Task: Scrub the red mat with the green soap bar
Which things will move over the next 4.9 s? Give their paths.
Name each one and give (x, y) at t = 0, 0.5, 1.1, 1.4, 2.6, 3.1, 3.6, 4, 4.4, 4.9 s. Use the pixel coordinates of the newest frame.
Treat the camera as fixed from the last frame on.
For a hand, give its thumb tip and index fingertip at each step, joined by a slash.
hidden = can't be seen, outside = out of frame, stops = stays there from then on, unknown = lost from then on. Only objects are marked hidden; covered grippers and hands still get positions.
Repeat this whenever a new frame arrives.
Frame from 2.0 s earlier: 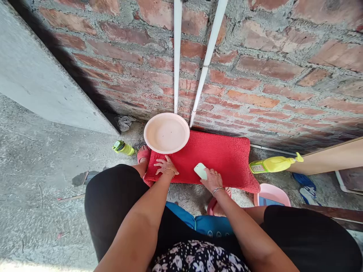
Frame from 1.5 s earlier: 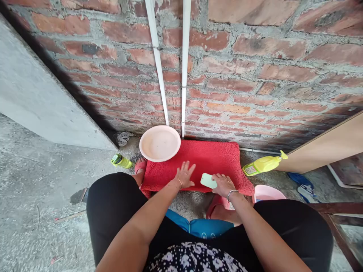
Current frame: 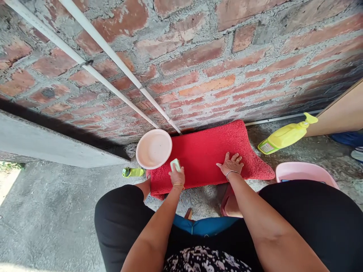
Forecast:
pale green soap-shaped scrub brush: (176, 166) (206, 171) (198, 176) (184, 168) (214, 154) (192, 149) (179, 144) (208, 145) (180, 141) (199, 139)
left hand: (183, 167)/(174, 164) (210, 177)/(203, 166) (202, 182)/(195, 171) (190, 171)/(182, 165) (218, 158)/(210, 150) (199, 151)/(191, 148) (186, 144)/(178, 144) (215, 147)/(207, 142) (187, 141)/(179, 141) unknown

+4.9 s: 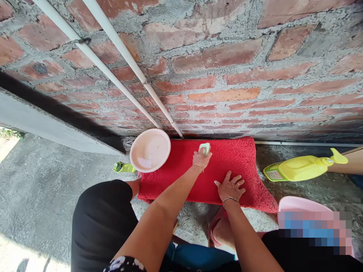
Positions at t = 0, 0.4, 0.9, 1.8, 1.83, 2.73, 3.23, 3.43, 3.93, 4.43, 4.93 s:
pale green soap-shaped scrub brush: (201, 150) (220, 152) (200, 144) (220, 164) (225, 167) (222, 166) (242, 162) (229, 151) (219, 152) (198, 162) (199, 185)
right hand: (217, 180)/(231, 173) (219, 179)/(231, 173) (218, 180)/(231, 172) (222, 181)/(231, 174) (223, 181)/(232, 174) (220, 179)/(230, 173) (224, 182)/(230, 175) (225, 181)/(231, 174) (218, 180)/(230, 172) stops

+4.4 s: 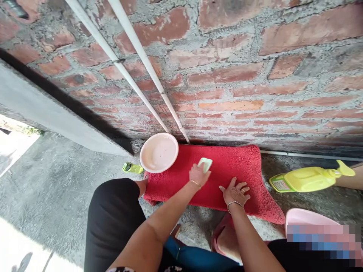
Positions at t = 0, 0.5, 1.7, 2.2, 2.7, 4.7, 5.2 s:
pale green soap-shaped scrub brush: (204, 165) (204, 188) (206, 202) (268, 213) (222, 188) (238, 201) (244, 198)
left hand: (210, 172)/(204, 164) (202, 197)/(202, 184) (186, 208)/(192, 188) (189, 200)/(194, 192) (174, 183)/(167, 180) (177, 191)/(170, 182) (177, 190)/(170, 182)
right hand: (223, 185)/(236, 179) (223, 186)/(236, 180) (205, 216)/(211, 203) (259, 205)/(262, 207) (215, 194)/(227, 186) (232, 207)/(242, 197) (240, 205)/(254, 200)

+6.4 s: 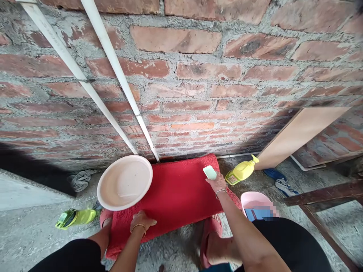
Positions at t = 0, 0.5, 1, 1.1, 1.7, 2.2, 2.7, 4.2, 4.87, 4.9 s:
pale green soap-shaped scrub brush: (210, 173) (198, 174) (186, 175) (184, 175) (185, 167) (189, 165) (202, 166) (162, 172) hidden hidden

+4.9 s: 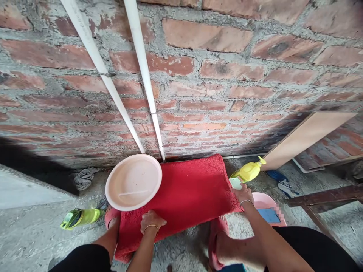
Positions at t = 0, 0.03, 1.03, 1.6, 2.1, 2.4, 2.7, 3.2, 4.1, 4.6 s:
pale green soap-shaped scrub brush: hidden hidden (209, 189) (201, 207) (222, 203) (239, 203) (227, 189) (224, 194) (174, 231) (243, 216)
left hand: (163, 222)/(153, 216) (163, 222)/(153, 216) (163, 221)/(152, 215) (164, 228)/(158, 224) (171, 238)/(165, 219) (171, 234)/(164, 218) (172, 232)/(165, 219) (172, 232)/(165, 218) (158, 221)/(157, 217) (167, 216)/(167, 214)

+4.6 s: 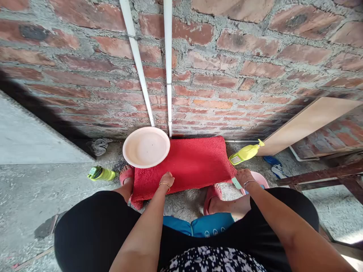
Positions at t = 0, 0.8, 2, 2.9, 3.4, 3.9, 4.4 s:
pale green soap-shaped scrub brush: (237, 182) (212, 174) (197, 165) (209, 163) (186, 163) (229, 158) (219, 175)
left hand: (172, 179)/(172, 178) (169, 181)/(169, 180) (167, 184)/(168, 181) (168, 187)/(157, 175) (166, 185)/(156, 174) (170, 173)/(164, 168) (185, 192)/(188, 180)
right hand: (237, 180)/(233, 178) (217, 181)/(216, 170) (197, 173)/(201, 163) (206, 168)/(212, 163) (188, 172)/(190, 162) (228, 157)/(232, 157) (220, 175)/(217, 172)

